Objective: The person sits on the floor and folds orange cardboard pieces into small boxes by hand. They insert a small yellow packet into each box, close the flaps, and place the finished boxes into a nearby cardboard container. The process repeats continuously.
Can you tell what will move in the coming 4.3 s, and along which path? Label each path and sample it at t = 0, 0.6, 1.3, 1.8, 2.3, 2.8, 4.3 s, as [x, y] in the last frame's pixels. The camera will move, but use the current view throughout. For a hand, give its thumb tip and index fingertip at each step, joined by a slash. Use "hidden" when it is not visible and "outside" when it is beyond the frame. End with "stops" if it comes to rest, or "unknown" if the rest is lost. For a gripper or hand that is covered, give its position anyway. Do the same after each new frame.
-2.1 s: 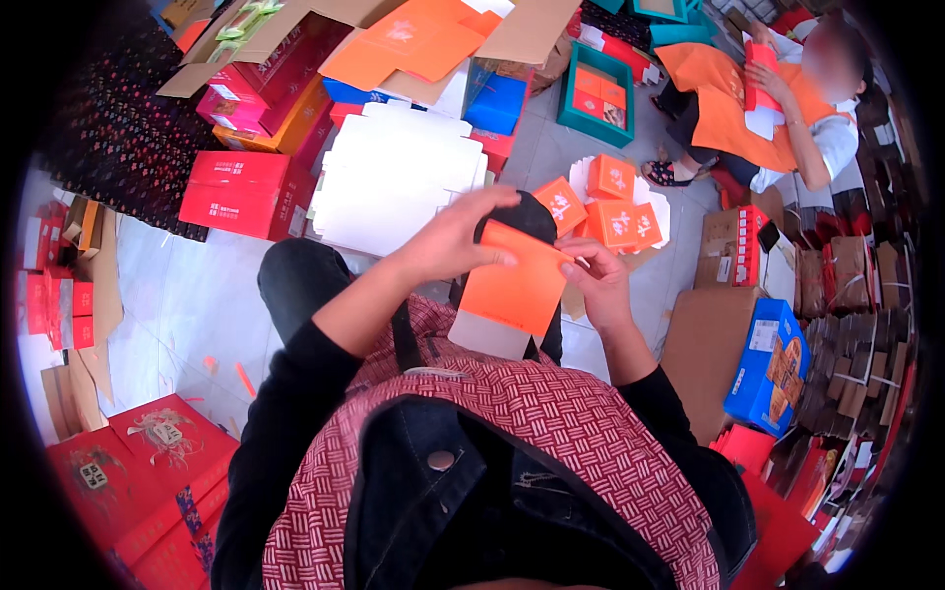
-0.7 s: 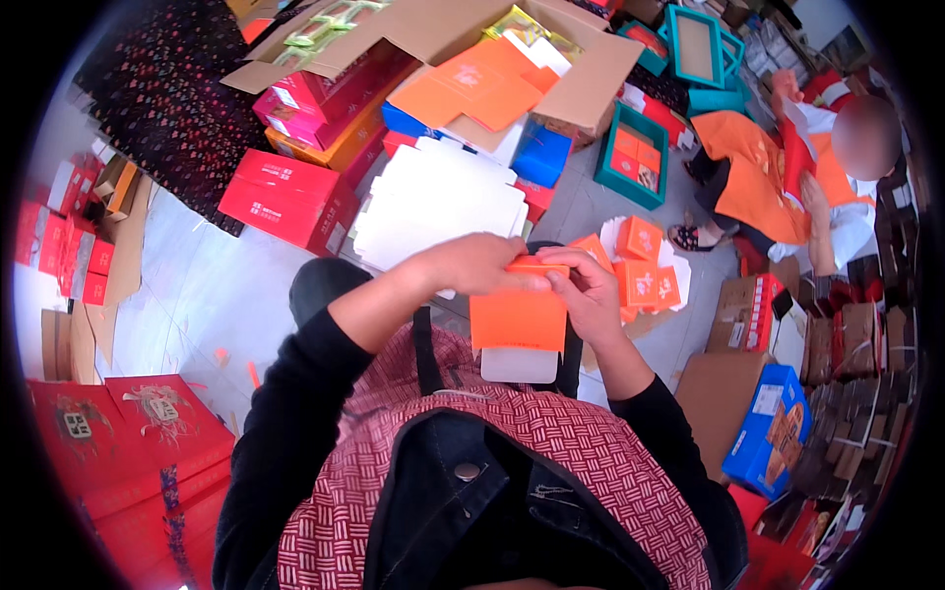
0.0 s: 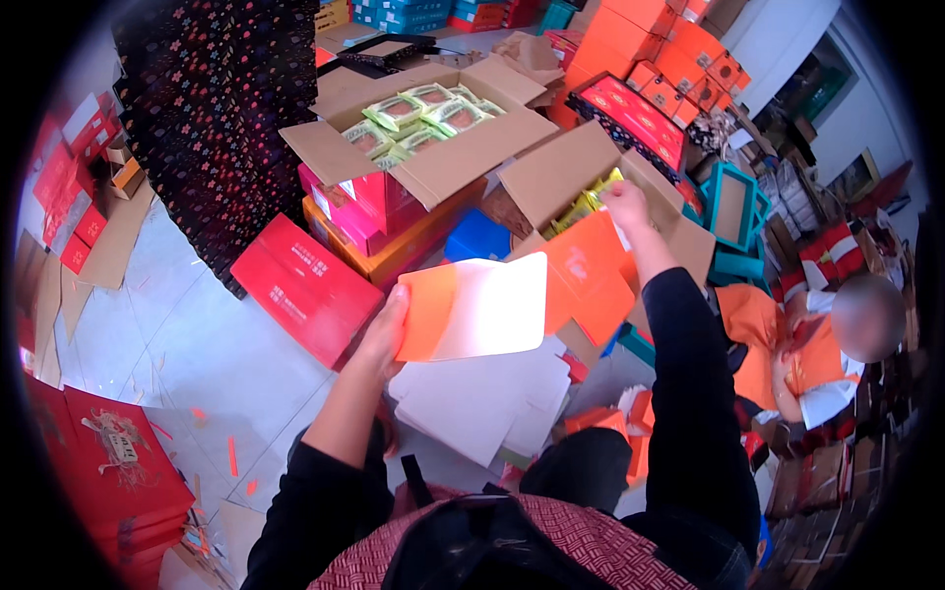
orange cardboard box: [443, 313] [434, 285] [563, 446] [606, 541] [575, 552] [565, 554] [570, 564]
yellow packet: [608, 184] [643, 195] [668, 463] [652, 534] [591, 531] [586, 527] [592, 537]
left hand: [399, 284]/[425, 284] [392, 263]/[427, 261] [548, 442]/[571, 408] [567, 525]/[573, 509] [576, 522]/[585, 494] [551, 513]/[558, 492] [567, 526]/[569, 523]
right hand: [599, 192]/[613, 186] [632, 201]/[647, 194] [634, 498]/[661, 474] [629, 554]/[683, 522] [608, 546]/[621, 525] [601, 554]/[622, 523] [599, 561]/[617, 528]

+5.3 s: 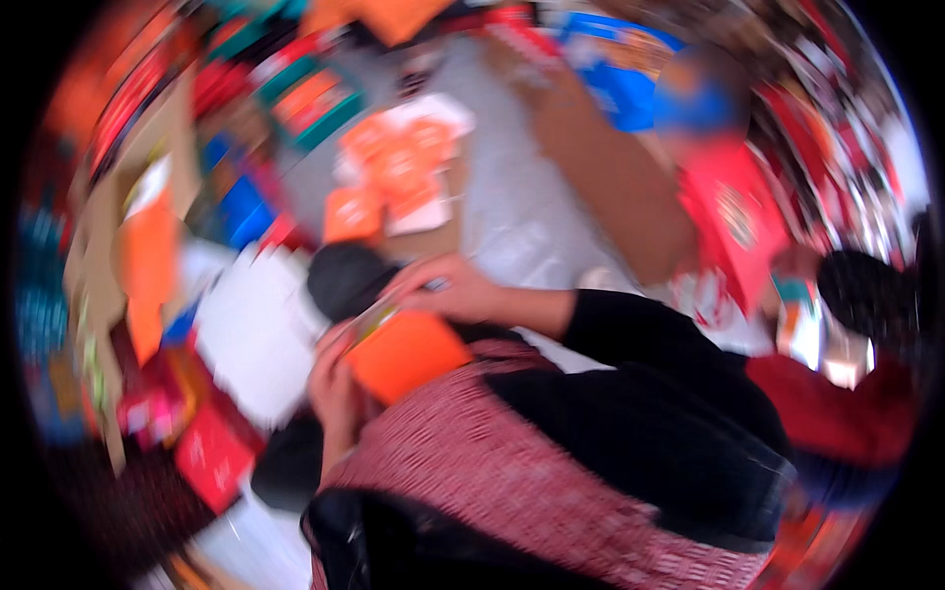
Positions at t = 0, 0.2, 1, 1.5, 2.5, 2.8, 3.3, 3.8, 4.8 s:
orange cardboard box: [406, 355] [425, 378] [407, 357] [401, 363] [399, 364] [400, 364] [406, 363] [372, 346] [471, 106]
yellow packet: [376, 320] [410, 335] [397, 332] hidden hidden hidden hidden hidden hidden
left hand: [348, 357]/[353, 337] [378, 365]/[376, 353] [374, 328]/[371, 308] [393, 360]/[371, 335] [402, 359]/[386, 337] [413, 361]/[395, 344] [400, 362]/[387, 347] [301, 368]/[301, 325] [176, 506]/[174, 424]
right hand: [405, 305]/[399, 303] [427, 287]/[438, 293] [405, 313]/[390, 298] [414, 321]/[398, 306] [435, 319]/[417, 308] [440, 320]/[427, 317] [450, 310]/[420, 294] [429, 364]/[408, 308] [485, 101]/[479, 99]

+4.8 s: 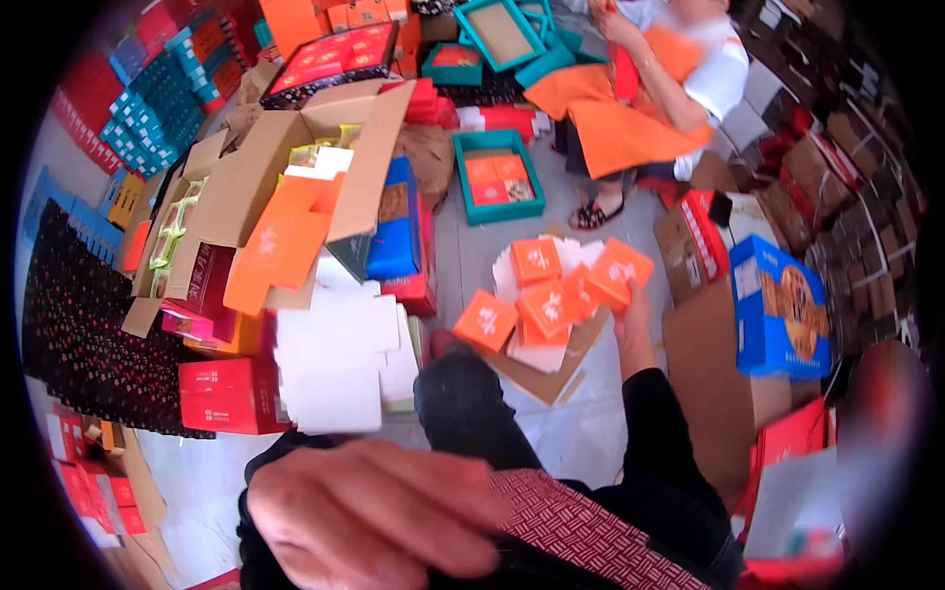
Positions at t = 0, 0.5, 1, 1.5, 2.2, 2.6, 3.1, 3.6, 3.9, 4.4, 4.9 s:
orange cardboard box: [619, 274] [588, 272] stops
orange cardboard box: [281, 240] [281, 240] [281, 240] [281, 240] [281, 240] [281, 240] [285, 249] [290, 237] [291, 236] [269, 309] [330, 355]
left hand: outside/[391, 555] [376, 547]/[355, 543] outside unknown
right hand: [631, 273]/[626, 266] [600, 280]/[598, 288] [603, 316]/[615, 314] [498, 305]/[503, 286] [414, 360]/[408, 339] [362, 326]/[350, 312] [294, 295]/[277, 244] [308, 270]/[299, 246] [307, 255]/[291, 232] [296, 297]/[293, 262] [362, 352]/[374, 330]

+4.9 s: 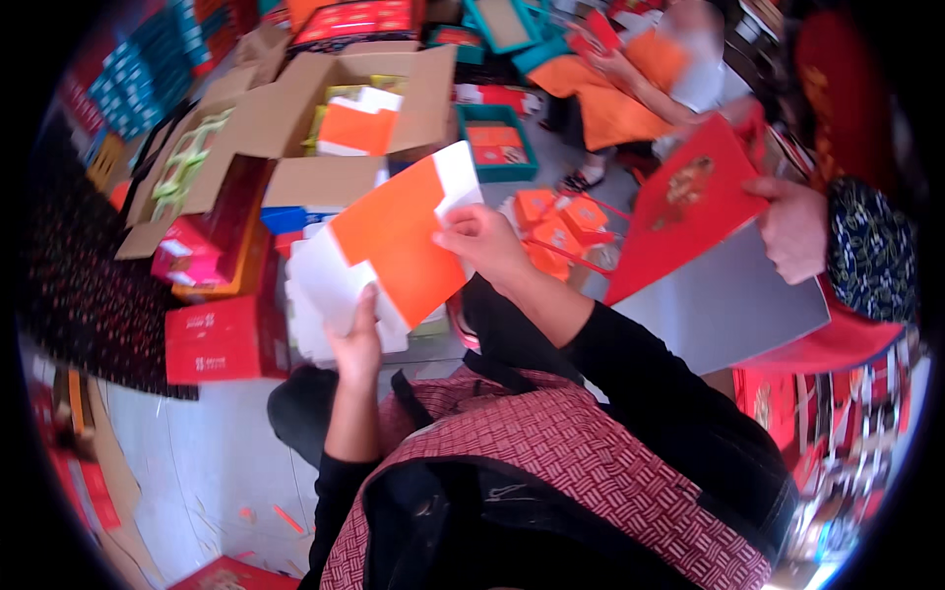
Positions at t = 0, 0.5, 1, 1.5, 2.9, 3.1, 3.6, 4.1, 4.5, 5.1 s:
orange cardboard box: [402, 243] [448, 256] [430, 341] [466, 329] [482, 326] [485, 324] [490, 323] [496, 328] [492, 318] [483, 323]
left hand: [367, 286]/[360, 276] [344, 332]/[290, 311] [439, 351]/[373, 299] [452, 332]/[417, 293] [448, 297]/[451, 294] [453, 293]/[452, 285] [463, 298]/[457, 283] [468, 301]/[450, 290] [465, 292]/[439, 283] [450, 291]/[437, 272]
right hand: [437, 238]/[445, 222] [465, 273]/[463, 253] [407, 345]/[395, 320] [487, 301]/[483, 258] [497, 281]/[487, 281] [504, 271]/[498, 269] [469, 268]/[462, 271] [472, 279]/[458, 275] [474, 272]/[454, 265] [490, 253]/[473, 251]

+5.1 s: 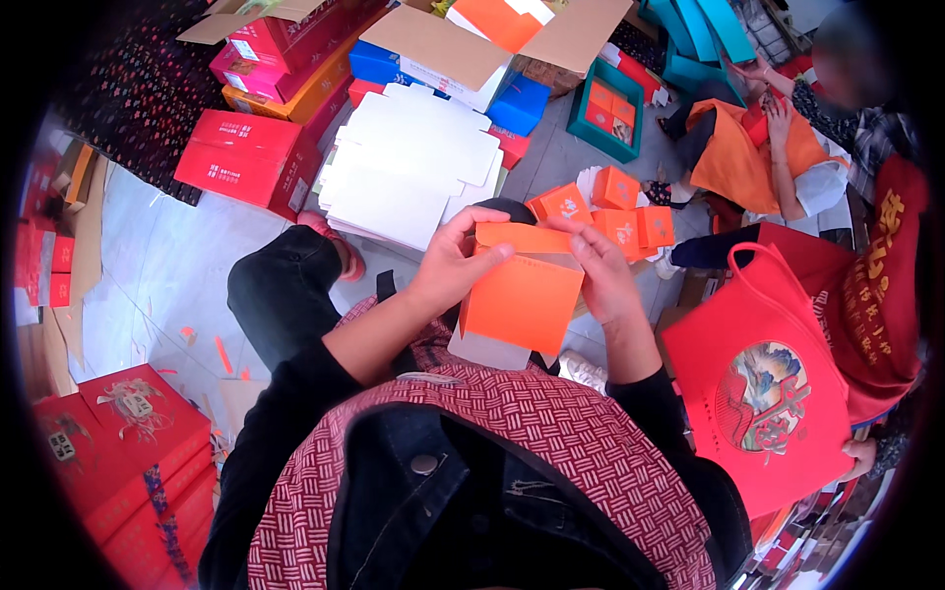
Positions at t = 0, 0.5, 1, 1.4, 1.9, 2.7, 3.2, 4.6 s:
orange cardboard box: [521, 299] [520, 312] [524, 315] [523, 300] [502, 304] [505, 286] [504, 272] [512, 290]
left hand: [509, 249]/[506, 220] [509, 260]/[510, 231] [519, 225]/[526, 219] [521, 188]/[530, 188] [485, 201]/[497, 193] [482, 222]/[482, 195] [466, 250]/[464, 224] [473, 249]/[485, 236]
right hand: [571, 236]/[554, 221] [534, 273]/[530, 229] [546, 226]/[541, 214] [538, 190]/[521, 164] [513, 209]/[489, 198] [551, 189]/[539, 178] [548, 269]/[550, 237] [561, 255]/[552, 249]

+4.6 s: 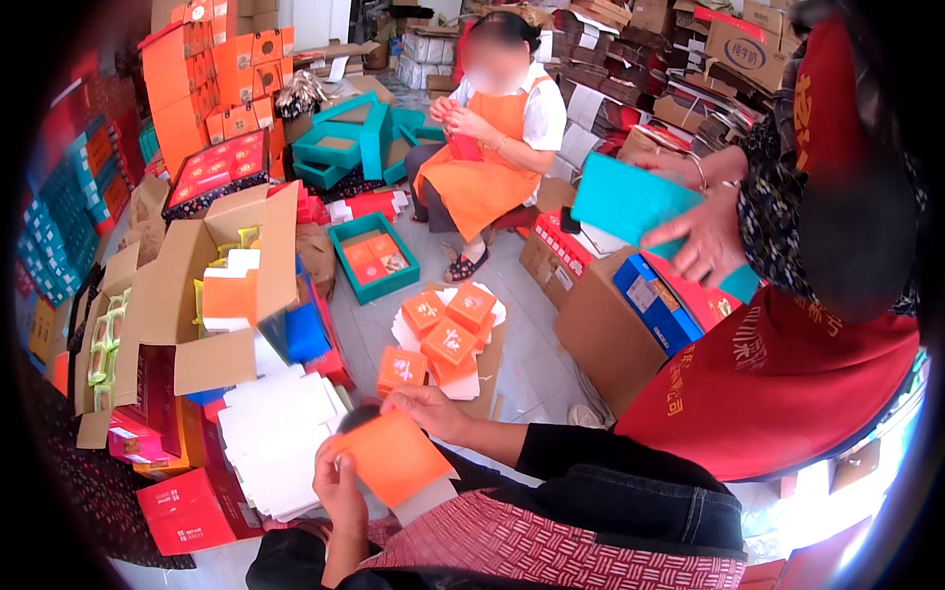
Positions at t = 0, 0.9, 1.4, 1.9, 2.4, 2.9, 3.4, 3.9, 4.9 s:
orange cardboard box: [393, 457] [416, 455] [409, 448] [408, 447] [408, 447] [408, 451] stops
left hand: [347, 458]/[344, 443] [374, 448]/[349, 423] [367, 442]/[349, 414] [367, 442]/[352, 413] [368, 444]/[357, 419] [365, 444]/[355, 423] [387, 434]/[379, 417] [383, 437]/[370, 420] [392, 444]/[374, 436]
right hand: [389, 408]/[384, 410] [374, 418]/[370, 422] [380, 414]/[363, 409] [382, 413]/[369, 409] [375, 414]/[378, 410] [416, 392]/[404, 379] [419, 399]/[409, 389] [425, 419]/[410, 396] [429, 418]/[413, 403]

